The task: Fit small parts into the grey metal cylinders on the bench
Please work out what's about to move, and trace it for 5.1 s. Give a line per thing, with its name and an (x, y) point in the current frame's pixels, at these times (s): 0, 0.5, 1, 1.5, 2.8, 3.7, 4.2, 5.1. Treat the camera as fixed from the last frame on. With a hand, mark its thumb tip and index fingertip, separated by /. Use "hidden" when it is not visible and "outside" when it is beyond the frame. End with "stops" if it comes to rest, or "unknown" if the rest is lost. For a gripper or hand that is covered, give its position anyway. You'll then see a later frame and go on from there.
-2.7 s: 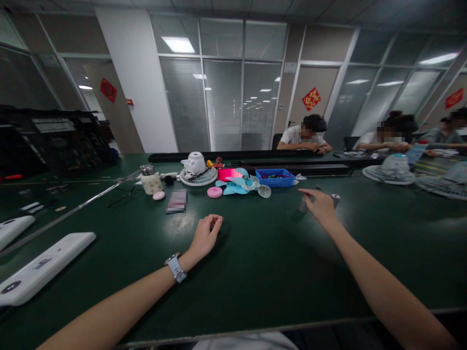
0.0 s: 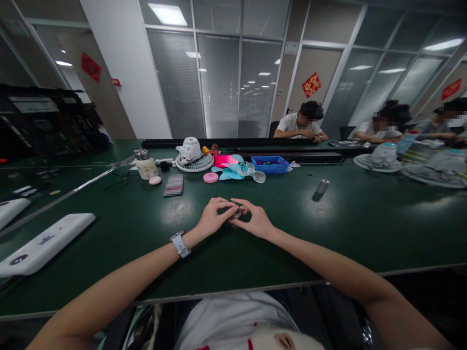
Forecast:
grey metal cylinder: (238, 213) (281, 185) (289, 187) (298, 189) (298, 189) (277, 188) (237, 214) (302, 187)
left hand: (234, 207)/(236, 206) (227, 213)/(228, 211) (218, 203)/(215, 209) (215, 205)/(212, 209) (215, 210)/(218, 208) (225, 211)/(227, 206) (236, 209)/(238, 207) (211, 205)/(220, 199)
right hand: (232, 222)/(231, 199) (273, 187)/(278, 176) (281, 186)/(289, 173) (236, 216)/(229, 214) (303, 181)/(299, 177) (272, 191)/(276, 186) (233, 223)/(231, 214) (294, 188)/(304, 182)

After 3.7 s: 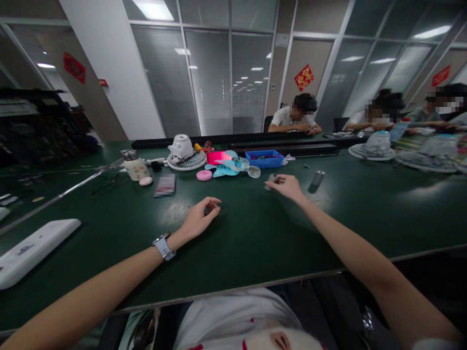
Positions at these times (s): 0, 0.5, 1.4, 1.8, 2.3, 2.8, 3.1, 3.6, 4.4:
grey metal cylinder: (271, 182) (231, 211) (297, 180) (293, 181) (293, 181) (293, 181) (297, 180) (229, 214) (250, 192)
left hand: (219, 209)/(220, 203) (229, 206)/(232, 203) (204, 203)/(213, 196) (203, 207)/(212, 203) (203, 209)/(211, 206) (204, 209)/(211, 206) (205, 209)/(212, 205) (226, 211)/(231, 202) (220, 212)/(220, 210)
right hand: (267, 186)/(271, 180) (226, 221)/(225, 211) (290, 182)/(299, 175) (226, 222)/(217, 212) (284, 172)/(280, 168) (295, 172)/(295, 170) (288, 181)/(296, 178) (221, 225)/(223, 215) (245, 199)/(247, 191)

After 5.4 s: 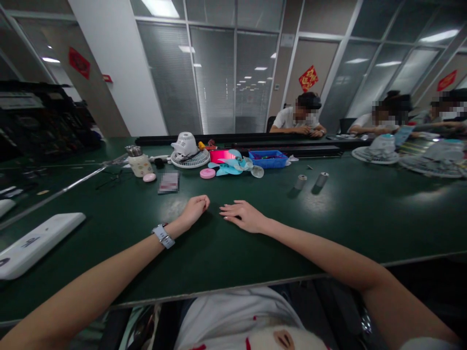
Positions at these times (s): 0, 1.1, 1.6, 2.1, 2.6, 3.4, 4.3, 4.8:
grey metal cylinder: (300, 183) (302, 180) (238, 205) (233, 212) (295, 181) (293, 183) (293, 183) (291, 179)
left hand: (205, 206)/(206, 208) (206, 207)/(208, 210) (231, 209)/(235, 199) (225, 199)/(227, 198) (219, 198)/(217, 190) (211, 194)/(207, 188) (210, 197)/(206, 193) (216, 198)/(213, 191)
right hand: (225, 221)/(216, 218) (294, 181)/(302, 177) (233, 213)/(233, 188) (229, 224)/(228, 195) (290, 181)/(296, 170) (233, 211)/(226, 210) (296, 175)/(294, 173) (279, 183)/(282, 182)

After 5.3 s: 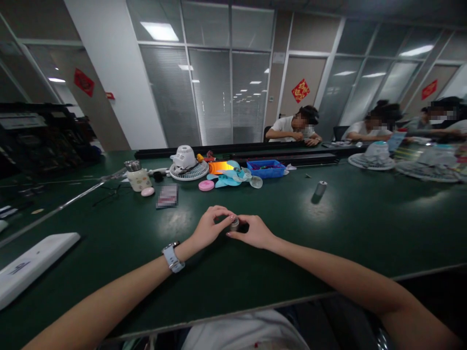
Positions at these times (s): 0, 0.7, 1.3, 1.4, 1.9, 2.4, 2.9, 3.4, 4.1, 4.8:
grey metal cylinder: (234, 225) (295, 191) (296, 192) (296, 192) (296, 192) (296, 192) (296, 192) (236, 219) (256, 201) (289, 192)
left hand: (233, 216)/(235, 215) (218, 213)/(217, 201) (215, 210)/(211, 198) (215, 210)/(211, 199) (215, 212)/(214, 205) (215, 215)/(215, 210) (207, 218)/(213, 212) (229, 219)/(233, 212) (222, 221)/(224, 217) (217, 211)/(217, 207)
right hand: (229, 237)/(229, 228) (290, 193)/(296, 188) (228, 228)/(224, 218) (226, 230)/(223, 218) (272, 190)/(270, 189) (296, 182)/(297, 183) (289, 192)/(293, 190) (229, 230)/(228, 222) (252, 206)/(252, 199) (255, 202)/(255, 187)

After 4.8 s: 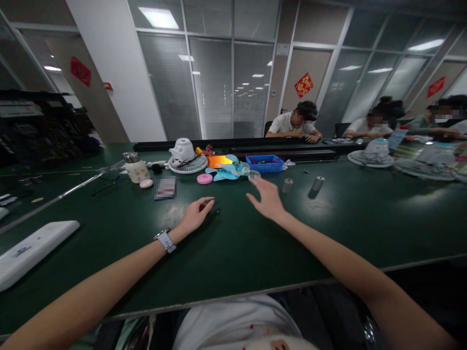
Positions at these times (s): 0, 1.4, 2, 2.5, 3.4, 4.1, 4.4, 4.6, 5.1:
grey metal cylinder: (287, 186) (287, 186) (287, 186) (287, 186) (236, 207) (232, 212) (281, 181) (288, 184) (286, 185)
left hand: (214, 203)/(215, 199) (214, 205)/(214, 204) (214, 205)/(214, 204) (215, 206)/(214, 204) (228, 212)/(230, 202) (219, 207)/(220, 208) (220, 212)/(221, 213) (219, 212)/(220, 212) (207, 198)/(205, 200)
right hand: (252, 195)/(253, 180) (294, 179)/(296, 180) (290, 177)/(292, 177) (289, 177)/(291, 178) (233, 212)/(230, 203) (229, 219)/(227, 207) (273, 184)/(275, 181) (284, 185)/(289, 182) (222, 224)/(212, 213)

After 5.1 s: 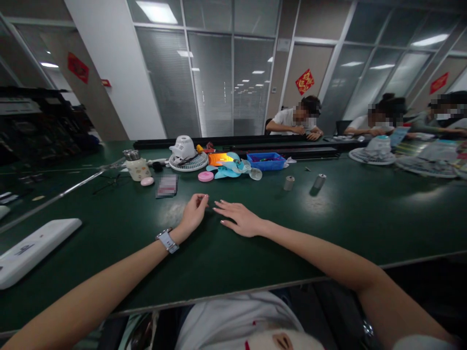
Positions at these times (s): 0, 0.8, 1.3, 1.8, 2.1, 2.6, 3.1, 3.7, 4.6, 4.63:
grey metal cylinder: (288, 183) (288, 183) (288, 183) (288, 183) (282, 181) (234, 207) (235, 205) (291, 182) stops
left hand: (208, 195)/(206, 198) (210, 199)/(210, 200) (210, 200)/(210, 200) (211, 200)/(210, 201) (217, 203)/(216, 199) (234, 204)/(236, 202) (218, 208)/(219, 208) (208, 195)/(206, 192) stops
right hand: (223, 221)/(213, 210) (294, 175)/(290, 173) (291, 174)/(288, 172) (287, 177)/(288, 174) (273, 184)/(277, 179) (229, 217)/(230, 195) (235, 211)/(234, 198) (285, 182)/(294, 174) (247, 199)/(242, 197) (253, 194)/(248, 191)

